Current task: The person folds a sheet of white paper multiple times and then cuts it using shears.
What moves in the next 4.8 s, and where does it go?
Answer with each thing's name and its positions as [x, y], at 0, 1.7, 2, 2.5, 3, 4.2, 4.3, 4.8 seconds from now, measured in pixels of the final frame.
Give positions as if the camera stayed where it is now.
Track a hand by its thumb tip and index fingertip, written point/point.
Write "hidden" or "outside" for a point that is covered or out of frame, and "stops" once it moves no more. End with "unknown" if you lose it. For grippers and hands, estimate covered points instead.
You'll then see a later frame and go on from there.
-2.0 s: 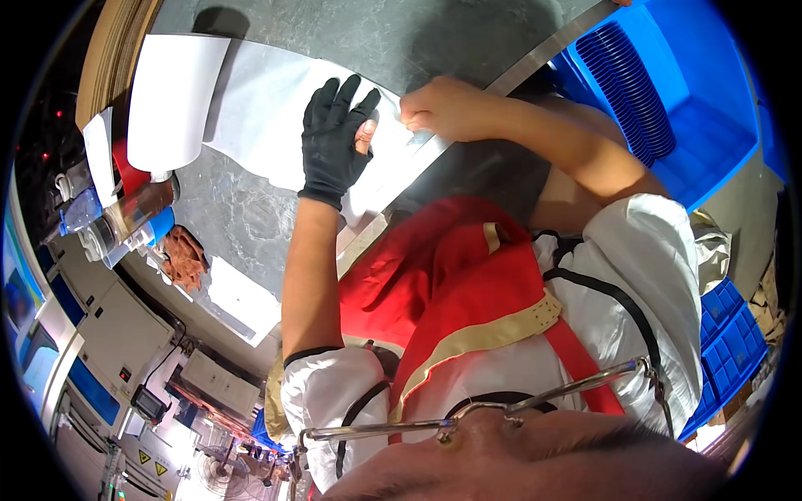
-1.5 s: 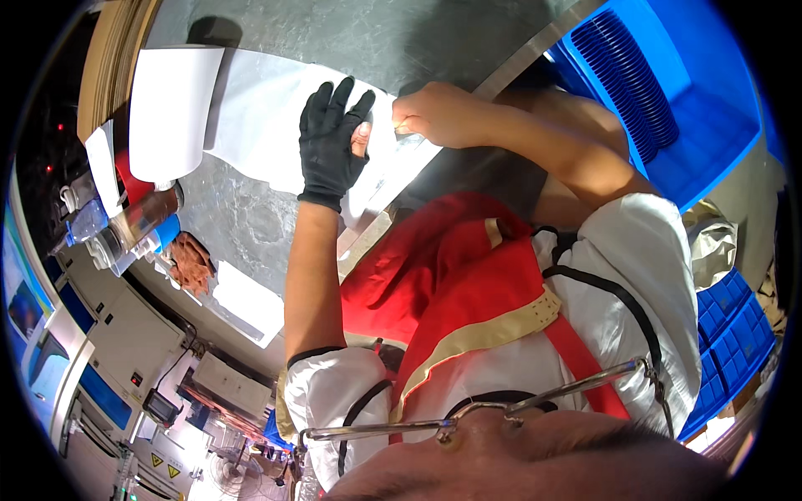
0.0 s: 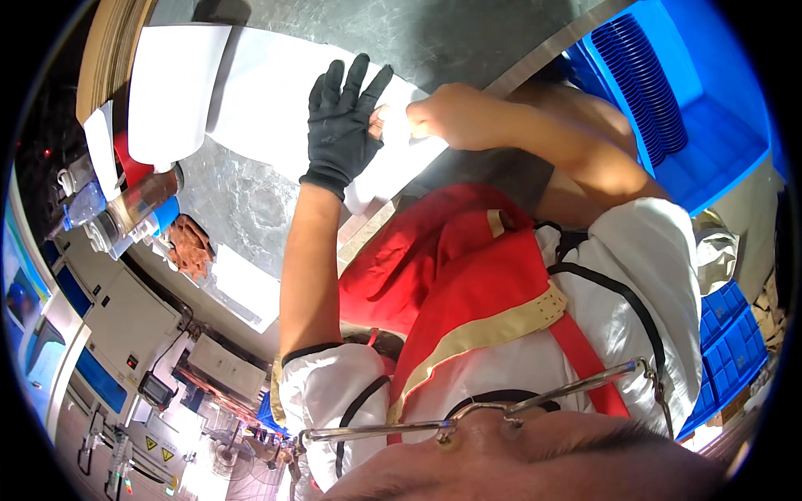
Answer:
thin metal blade: hidden [403, 166] [398, 174] [390, 180] [393, 178] [376, 200] [383, 202] [381, 207]
right hand: [423, 129]/[430, 126] [412, 161]/[416, 161] [408, 166]/[411, 164] [404, 178]/[409, 174] [402, 170]/[400, 168] [391, 193]/[392, 190] [399, 197]/[397, 194] [394, 205]/[391, 203]

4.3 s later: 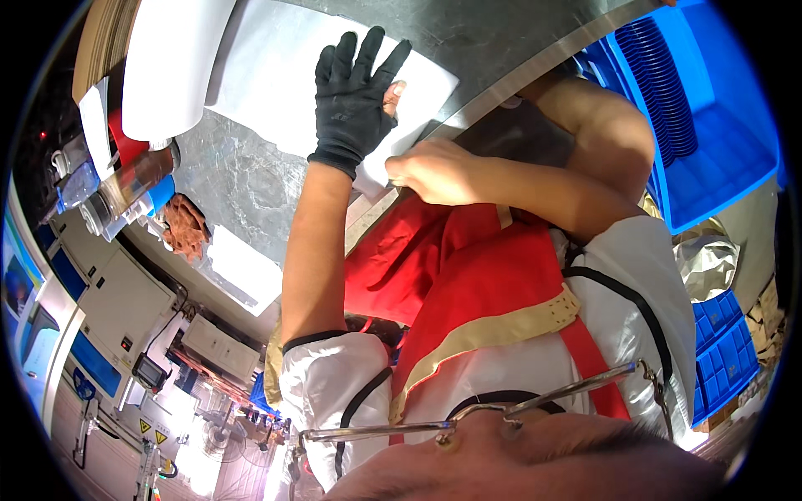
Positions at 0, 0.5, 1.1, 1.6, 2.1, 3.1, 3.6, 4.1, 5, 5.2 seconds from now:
folded white paper sheet: hidden [402, 124] [403, 123] [399, 124] [383, 125] [342, 127] [335, 126] [344, 23] [456, 67] [453, 67]
thin metal blade: [391, 185] [388, 191] [390, 218] [514, 104] [614, 107] [612, 100] [598, 97] [601, 73] [539, 60] [540, 60]
right hand: [409, 181]/[407, 178] [403, 189]/[399, 187] [426, 208]/[424, 206] [549, 127]/[543, 121] [627, 135]/[626, 128] [624, 128]/[622, 119] [612, 126]/[610, 118] [622, 105]/[612, 100] [569, 60]/[563, 59] [569, 59]/[564, 58]

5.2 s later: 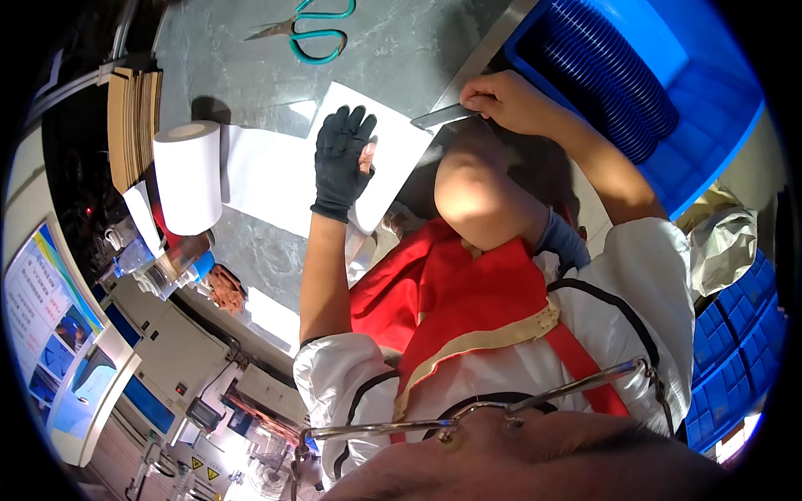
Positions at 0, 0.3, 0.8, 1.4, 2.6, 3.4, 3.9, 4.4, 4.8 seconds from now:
thin metal blade: [445, 115] [449, 117] [441, 128] [432, 143] [433, 157] [426, 166] [421, 174] [422, 171] [417, 180]
right hand: [470, 102]/[468, 102] [471, 102]/[469, 102] [434, 126]/[434, 128] [435, 130]/[434, 129] [440, 151]/[438, 147] [435, 158]/[430, 155] [430, 165]/[426, 163] [430, 164]/[425, 161] [425, 174]/[421, 172]

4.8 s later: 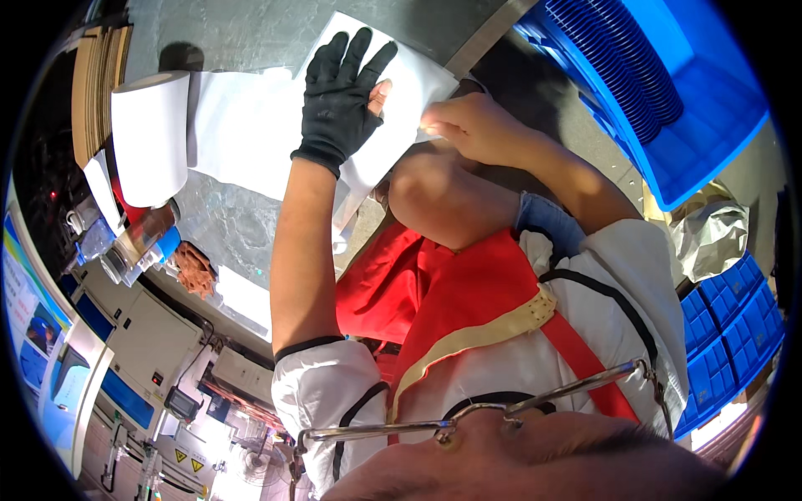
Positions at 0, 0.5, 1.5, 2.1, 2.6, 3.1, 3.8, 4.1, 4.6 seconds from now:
thin metal blade: [426, 135] [418, 143] [405, 160] [406, 172] [404, 177] [402, 184] [399, 200] outside outside
right hand: [437, 128]/[431, 127] [430, 136]/[423, 136] [419, 156]/[407, 152] [423, 170]/[414, 165] [421, 172]/[413, 170] [422, 182]/[415, 179] [441, 175]/[432, 174] outside [456, 98]/[443, 89]

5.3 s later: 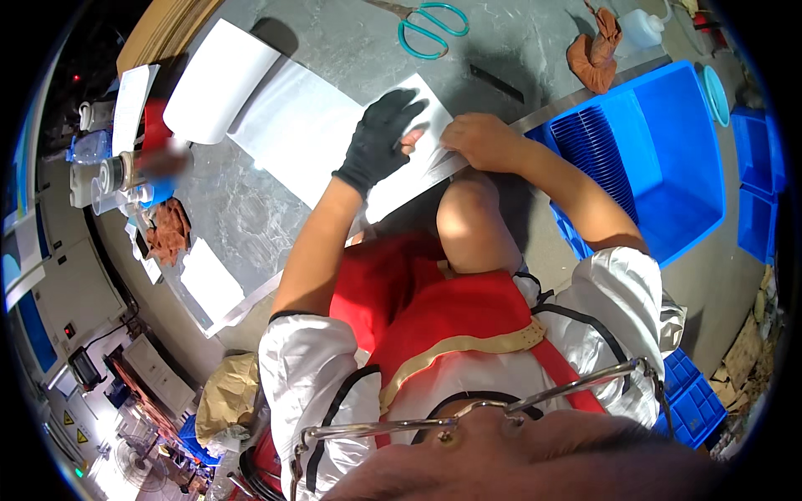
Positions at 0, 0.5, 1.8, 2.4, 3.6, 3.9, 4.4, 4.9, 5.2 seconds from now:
folded white paper sheet: [414, 150] [398, 126] [386, 122] [384, 123] [402, 316] [406, 313] [373, 299] [366, 288] [365, 290]
left hand: [419, 133]/[425, 109] [394, 177]/[384, 148] [366, 130]/[353, 107] [363, 123]/[361, 105] [371, 306]/[374, 282] [373, 328]/[393, 289] [391, 322]/[366, 290] [365, 312]/[343, 278] [339, 302]/[342, 273]
right hand: [457, 148]/[449, 144] [436, 118]/[438, 116] [411, 93]/[407, 88] [407, 92]/[405, 85] [433, 283]/[412, 288] [443, 279]/[415, 287] [402, 272]/[380, 249] [382, 286]/[370, 260] [383, 288]/[364, 263]

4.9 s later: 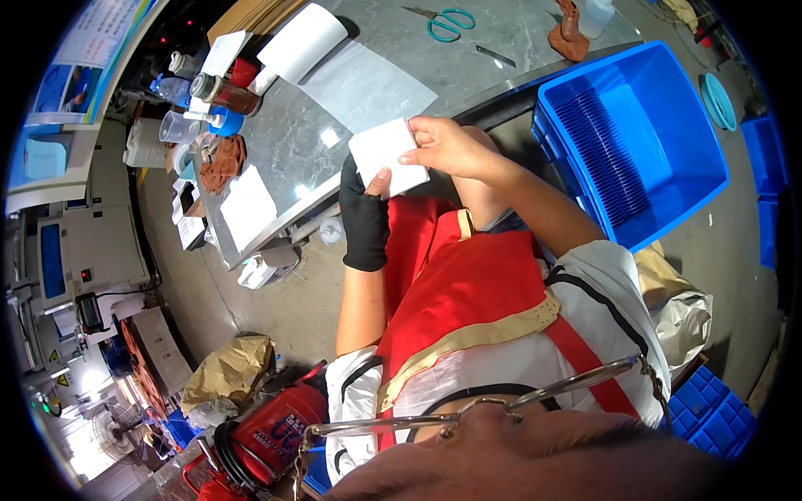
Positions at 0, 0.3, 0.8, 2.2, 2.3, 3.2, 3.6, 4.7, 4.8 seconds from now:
folded white paper sheet: [388, 158] [388, 165] [390, 171] [363, 155] [361, 154] [341, 231] [342, 242] [343, 237] [363, 246]
teal-handled shears: [439, 19] [439, 19] [439, 19] [445, 22] [445, 22] [403, 177] [404, 179] [408, 200] [406, 201]
left hand: [385, 170]/[372, 148] [365, 162]/[372, 151] [374, 160]/[378, 156] [348, 144]/[356, 147] [347, 146]/[353, 149] [325, 228]/[323, 221] [327, 239]/[325, 233] [354, 256]/[306, 219] [372, 254]/[337, 219]
right hand: [402, 158]/[395, 141] [403, 164]/[390, 144] [405, 150]/[391, 142] [460, 31]/[462, 23] [457, 28]/[463, 20] [401, 220]/[379, 164] [400, 211]/[383, 163] [432, 235]/[423, 178] [432, 238]/[423, 179]

